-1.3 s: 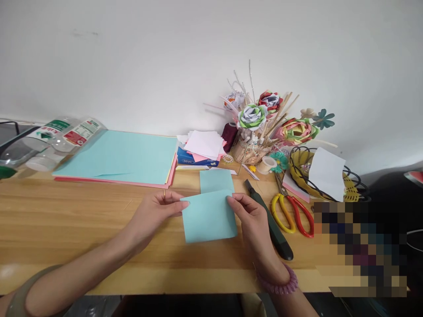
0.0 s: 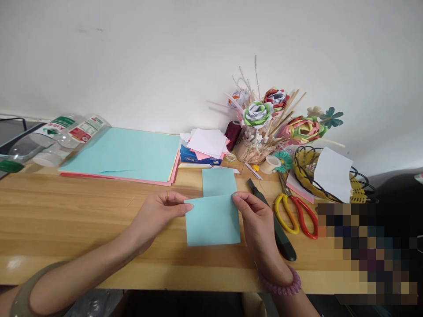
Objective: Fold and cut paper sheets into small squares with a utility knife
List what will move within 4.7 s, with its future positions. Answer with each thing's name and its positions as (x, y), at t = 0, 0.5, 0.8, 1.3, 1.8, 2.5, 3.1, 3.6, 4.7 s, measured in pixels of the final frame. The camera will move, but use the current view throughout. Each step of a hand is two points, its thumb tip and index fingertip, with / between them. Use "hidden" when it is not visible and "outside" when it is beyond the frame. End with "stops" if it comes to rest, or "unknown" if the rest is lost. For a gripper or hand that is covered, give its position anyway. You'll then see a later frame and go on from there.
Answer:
folded light blue paper: (212, 220) (213, 223) (215, 225) (216, 222) (207, 235) (207, 235) (202, 235) (202, 236) (197, 233)
left hand: (195, 205)/(187, 205) (195, 206)/(187, 203) (195, 208)/(186, 205) (195, 207)/(188, 211) (179, 216)/(183, 221) (181, 220)/(208, 227) (194, 224)/(209, 226) (192, 226)/(209, 229) (199, 249)/(220, 230)
right hand: (233, 196)/(230, 200) (233, 197)/(232, 201) (233, 198)/(232, 201) (233, 195)/(231, 202) (218, 204)/(215, 209) (216, 203)/(216, 203) (194, 283)/(195, 245) outside/(186, 264) outside/(201, 245)

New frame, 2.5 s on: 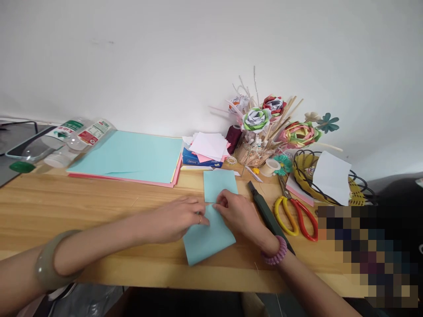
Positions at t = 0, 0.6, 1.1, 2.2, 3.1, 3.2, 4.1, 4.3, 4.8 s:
folded light blue paper: (208, 235) (203, 235) (203, 236) (198, 233) (197, 237) (196, 236) (198, 232) stops
dark green utility knife: (270, 219) (270, 219) (270, 219) (270, 219) (263, 207) (261, 206) (247, 301) (246, 303) (244, 297)
left hand: (183, 220)/(209, 227) (195, 224)/(210, 227) (194, 226)/(210, 229) (200, 249)/(221, 231) (200, 251)/(225, 233) (202, 252)/(223, 230) (205, 267)/(220, 257) (206, 264)/(218, 238) (202, 269)/(216, 239)
right hand: (217, 204)/(217, 205) (195, 282)/(196, 244) outside/(188, 263) outside/(202, 245) (259, 212)/(266, 200) (258, 211)/(263, 202) outside/(246, 291) outside/(246, 291) outside/(242, 287)

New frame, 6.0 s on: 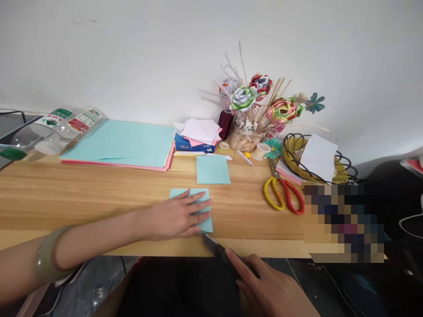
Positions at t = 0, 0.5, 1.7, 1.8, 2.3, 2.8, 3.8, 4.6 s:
dark green utility knife: (229, 261) (227, 260) (229, 261) (228, 261) (228, 257) (229, 254) (227, 241) (223, 221)
left hand: (200, 232)/(209, 216) (201, 223)/(211, 209) unknown
right hand: (244, 279)/(227, 252) (241, 279)/(228, 249) (239, 278)/(228, 252) (239, 277)/(227, 251) (237, 273)/(226, 246) (237, 267)/(227, 241) (233, 254)/(222, 234) (227, 225)/(222, 207)

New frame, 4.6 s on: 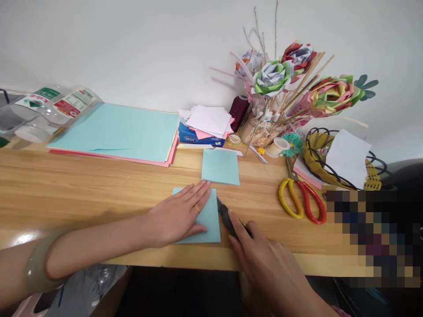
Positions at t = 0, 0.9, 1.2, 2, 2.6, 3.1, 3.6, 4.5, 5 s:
folded light blue paper: (196, 216) (188, 219) (185, 223) (205, 178) (214, 112) (213, 117) (212, 109) (206, 157) (214, 108)
small light blue paper squares: (220, 166) (220, 166) (220, 166) (225, 138) (229, 114) (222, 118) hidden hidden hidden
dark green utility knife: (231, 227) (269, 196) (270, 177) (284, 198) stops
stack of white and pink paper squares: (210, 122) (210, 122) (210, 122) (210, 122) (210, 129) (211, 135) (209, 119) (206, 137) (217, 92)
left hand: (206, 229)/(210, 193) (187, 208)/(189, 193) (182, 211)/(187, 194) (204, 173)/(207, 161) (200, 108)/(194, 105) (208, 104)/(207, 109) (199, 94)/(199, 99) (194, 152)/(188, 134) (164, 135)/(163, 123)
right hand: (237, 235)/(231, 213) (271, 200)/(268, 183) (268, 185)/(257, 170) unknown

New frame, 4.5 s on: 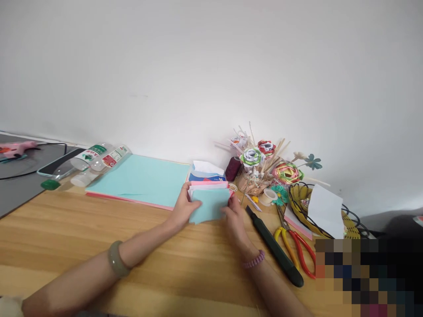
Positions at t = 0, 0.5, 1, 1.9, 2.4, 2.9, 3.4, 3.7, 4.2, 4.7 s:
folded light blue paper: (209, 205) (215, 166) (211, 172) stops
stack of white and pink paper squares: (210, 189) (218, 156) (211, 158) stops
long light blue paper offcut: hidden hidden (171, 190) (333, 200) (310, 197) (317, 208) stops
large light blue paper sheet: (141, 180) (141, 180) (141, 180) (141, 180) (138, 179) (121, 205) (181, 252) (163, 262) (171, 250) (171, 257)
left hand: (200, 201)/(196, 185) (177, 185)/(177, 175) (161, 211)/(161, 200) (152, 206)/(166, 200) (156, 205)/(163, 202) (168, 220)/(178, 216) outside (184, 275)/(170, 287) (180, 231)/(175, 239) (178, 237)/(175, 245)
right hand: (219, 199)/(219, 191) (219, 160)/(221, 157) (192, 201)/(191, 185) (359, 228)/(362, 211) (315, 219)/(325, 219) (284, 209)/(283, 201) (236, 273)/(228, 275) (240, 290)/(232, 285) (237, 264)/(228, 255) (211, 211)/(204, 208)

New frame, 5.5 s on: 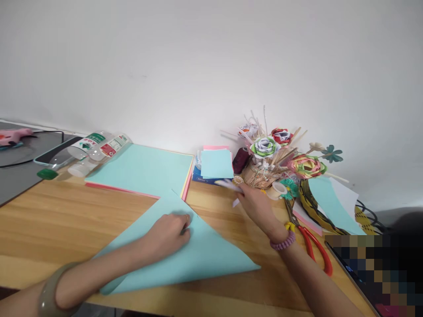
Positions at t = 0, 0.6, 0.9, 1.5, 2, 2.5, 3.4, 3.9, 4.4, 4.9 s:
large light blue paper sheet: (177, 249) (176, 249) (175, 250) (176, 245) (178, 236) (178, 232) (186, 237) stops
white and yellow paper strips: (231, 187) (243, 191) stops
left hand: (185, 229)/(184, 235) (186, 225)/(186, 231) (188, 222)/(187, 224) (188, 220)/(193, 223) (191, 215)/(188, 226) (192, 215)/(192, 223) (185, 219)/(192, 214) (188, 217)/(190, 221) (191, 216)/(186, 226) (189, 219)/(184, 226)
right hand: (233, 194)/(236, 190) (222, 245)/(222, 231) (227, 241)/(218, 227) (225, 236)/(211, 231) (227, 231)/(219, 225) (229, 229)/(227, 221) (202, 296)/(209, 246) (208, 290)/(210, 247) (222, 270)/(213, 249) (214, 279)/(214, 248)

